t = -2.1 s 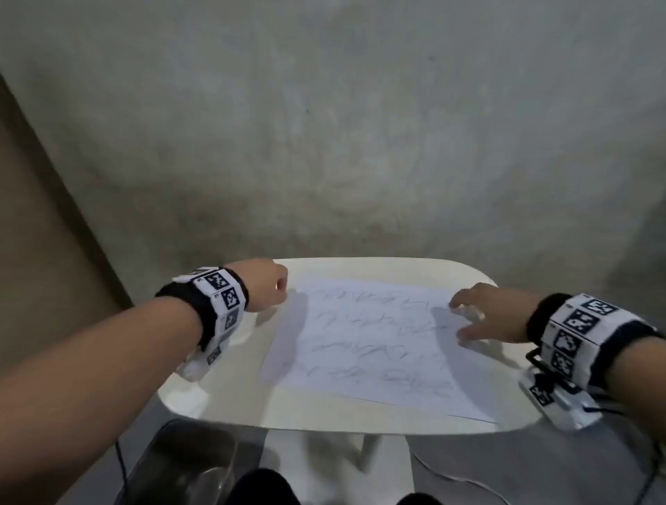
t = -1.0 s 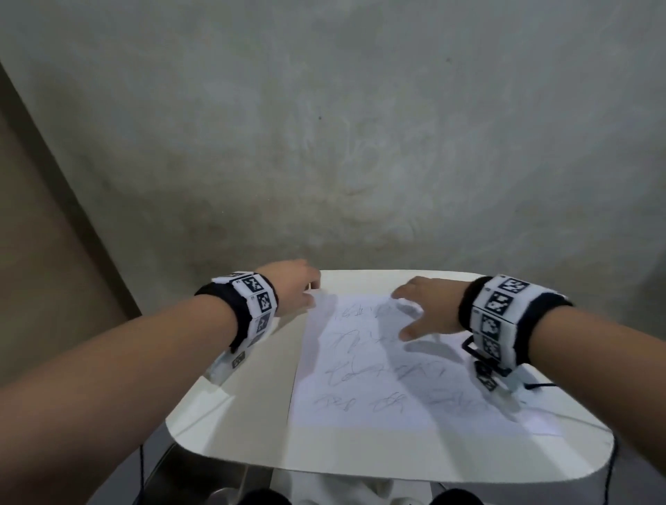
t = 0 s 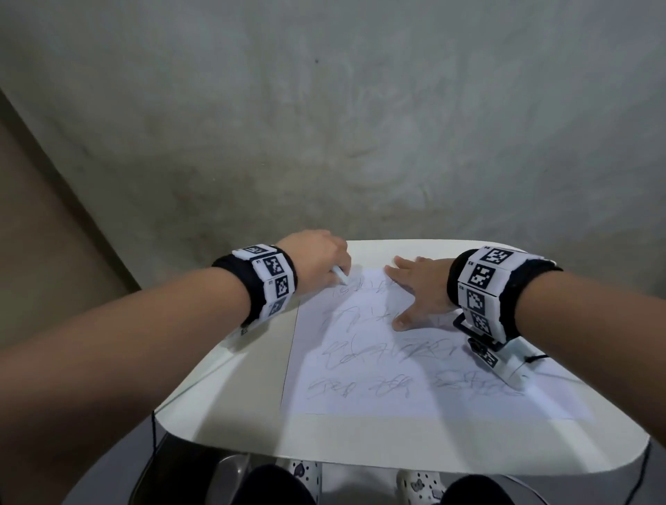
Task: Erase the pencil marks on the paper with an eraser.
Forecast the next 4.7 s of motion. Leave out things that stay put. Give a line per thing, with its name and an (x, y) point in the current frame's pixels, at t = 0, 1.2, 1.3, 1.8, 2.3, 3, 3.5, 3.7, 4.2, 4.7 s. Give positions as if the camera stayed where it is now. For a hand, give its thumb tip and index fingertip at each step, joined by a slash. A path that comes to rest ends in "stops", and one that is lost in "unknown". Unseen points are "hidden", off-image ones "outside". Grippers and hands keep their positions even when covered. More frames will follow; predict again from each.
small white eraser: (340, 275) (329, 275) (318, 276) (326, 273) (335, 282) (330, 286) (349, 280) (335, 289) (349, 271) (346, 277)
left hand: (338, 278)/(341, 276) (327, 275)/(331, 270) (316, 278)/(322, 275) (323, 271)/(328, 270) (329, 284)/(335, 282) (324, 288)/(331, 288) (345, 279)/(351, 279) (332, 290)/(340, 286) (344, 274)/(352, 271) (341, 277)/(349, 276)

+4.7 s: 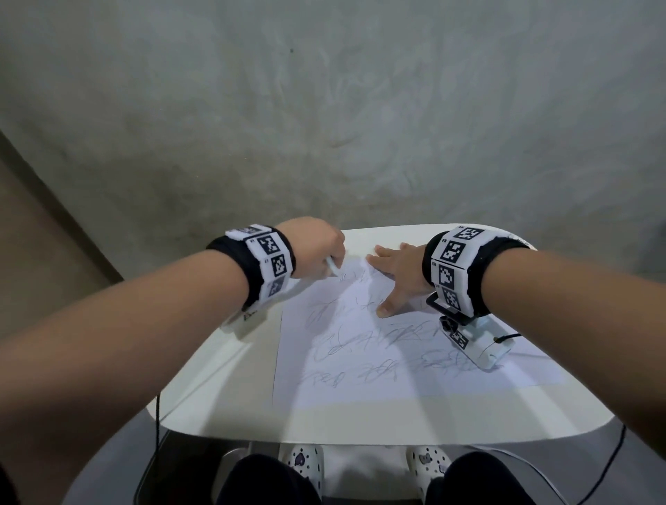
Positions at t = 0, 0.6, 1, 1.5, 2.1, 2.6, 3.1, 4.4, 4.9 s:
small white eraser: (333, 267) (343, 262) (335, 269) (351, 270) (354, 268) (327, 276) (334, 271) (355, 266) (358, 268)
left hand: (328, 267)/(336, 266) (338, 261)/(346, 261) (329, 267)/(337, 269) (349, 270)/(357, 270) (354, 268)/(359, 266) (327, 279)/(333, 278) (332, 271)/(338, 270) (351, 266)/(357, 267) (354, 265)/(359, 267)
right hand: (376, 314)/(371, 253) (374, 314)/(370, 253) (376, 312)/(370, 253) (376, 314)/(369, 254) (375, 312)/(370, 255) (391, 314)/(381, 253) stops

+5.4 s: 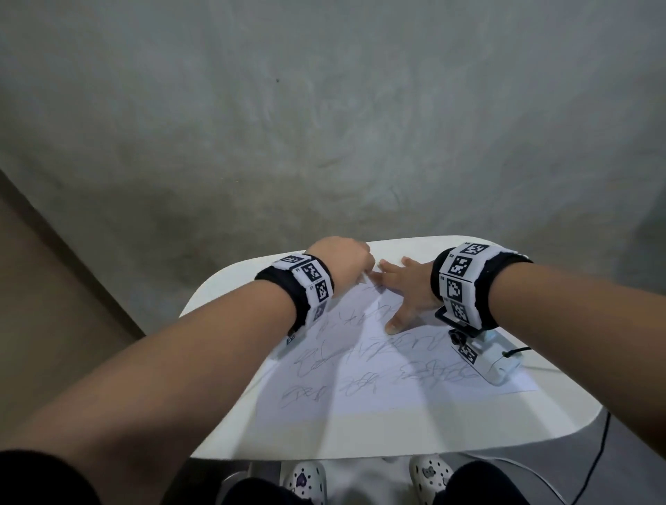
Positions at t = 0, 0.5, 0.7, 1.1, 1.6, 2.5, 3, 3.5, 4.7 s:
small white eraser: (366, 279) (347, 290) (349, 284) (327, 288) (342, 288) (361, 279) (316, 294) (337, 290) (348, 286)
white paper sheet with pencil scribbles: (379, 334) (379, 334) (379, 334) (379, 334) (369, 334) (367, 332) (340, 342) stops
left hand: (362, 274)/(366, 273) (342, 290)/(351, 290) (346, 283)/(353, 283) (323, 287)/(330, 288) (337, 285)/(337, 288) (355, 276)/(362, 276) (315, 295)/(322, 294) (334, 288)/(342, 289) (346, 286)/(353, 287)
right hand: (382, 330)/(371, 269) (384, 329)/(372, 269) (385, 329)/(372, 268) (384, 329)/(372, 269) (398, 325)/(387, 266) (397, 323)/(387, 264) (388, 336)/(377, 273) (385, 337)/(378, 271) (384, 336)/(380, 276)

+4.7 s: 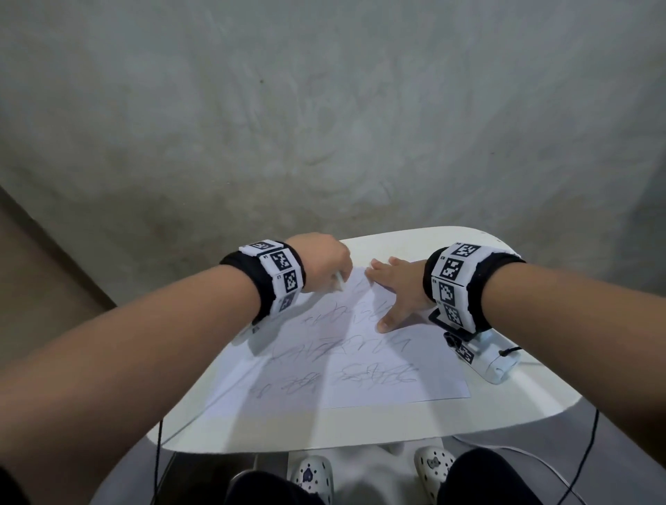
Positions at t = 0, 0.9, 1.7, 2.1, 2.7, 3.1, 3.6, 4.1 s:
small white eraser: (339, 281) (332, 283) (328, 280) (335, 283) (352, 278) (371, 276) (363, 285) (350, 273)
left hand: (337, 281)/(345, 281) (326, 283)/(332, 284) (323, 277)/(330, 279) (331, 282)/(338, 284) (347, 279)/(353, 279) (366, 279)/(371, 277) (358, 285)/(364, 286) (345, 275)/(352, 275)

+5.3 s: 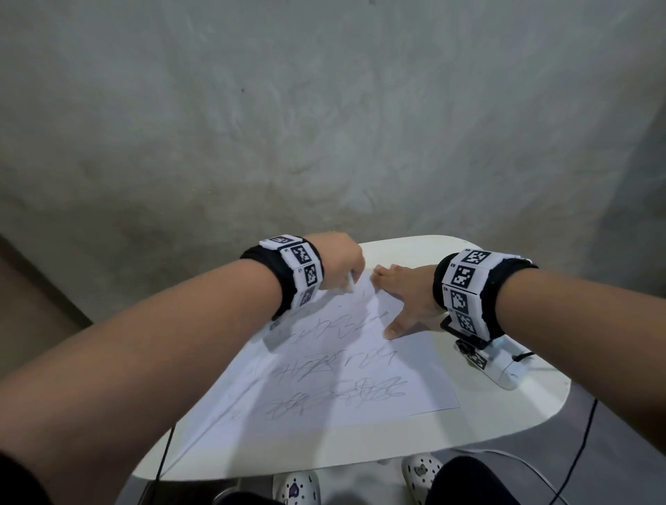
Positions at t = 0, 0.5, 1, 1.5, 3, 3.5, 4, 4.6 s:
small white eraser: (351, 281) (369, 281) (347, 294) (355, 291) hidden (358, 281) (367, 277) (357, 291)
left hand: (345, 282)/(351, 284) (364, 280)/(372, 282) (344, 295)/(350, 295) (353, 292)/(359, 289) (339, 366)/(326, 286) stops
right hand: (383, 331)/(375, 274) (382, 330)/(374, 281) (382, 331)/(375, 280) (381, 331)/(379, 285) (346, 288)/(355, 284) (353, 275)/(354, 268) (357, 277)/(359, 268) (373, 281)/(370, 283)

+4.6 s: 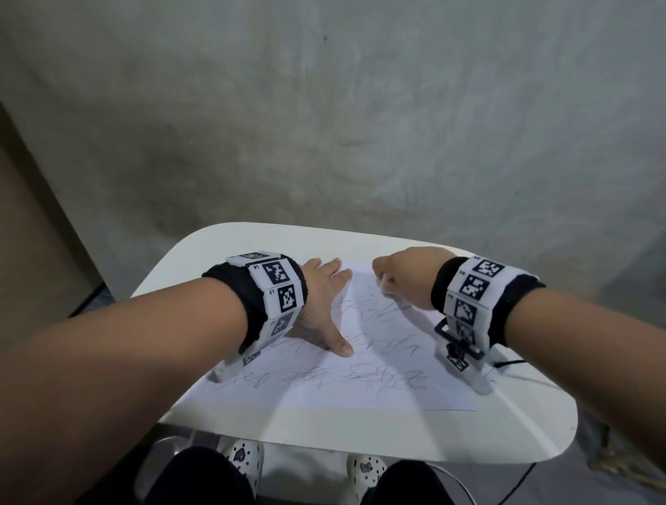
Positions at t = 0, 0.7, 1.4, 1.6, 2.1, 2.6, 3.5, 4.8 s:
small white eraser: (381, 283) (402, 283) (414, 275) (418, 297) hidden hidden (417, 309) (410, 303)
white paper sheet with pencil scribbles: (328, 327) (328, 327) (326, 330) (340, 329) (348, 330) stops
left hand: (349, 354)/(348, 267) (350, 354)/(349, 267) (351, 359)/(362, 270) (379, 359)/(392, 274) (379, 363)/(392, 275) (379, 362)/(389, 274) (380, 364)/(393, 275) (375, 366)/(389, 276)
right hand: (401, 278)/(397, 279) (422, 284)/(415, 281) (422, 272)/(423, 273) (427, 294)/(429, 291) (403, 307)/(399, 299) (413, 303)/(417, 301) (413, 300)/(417, 285) (419, 288)/(426, 297)

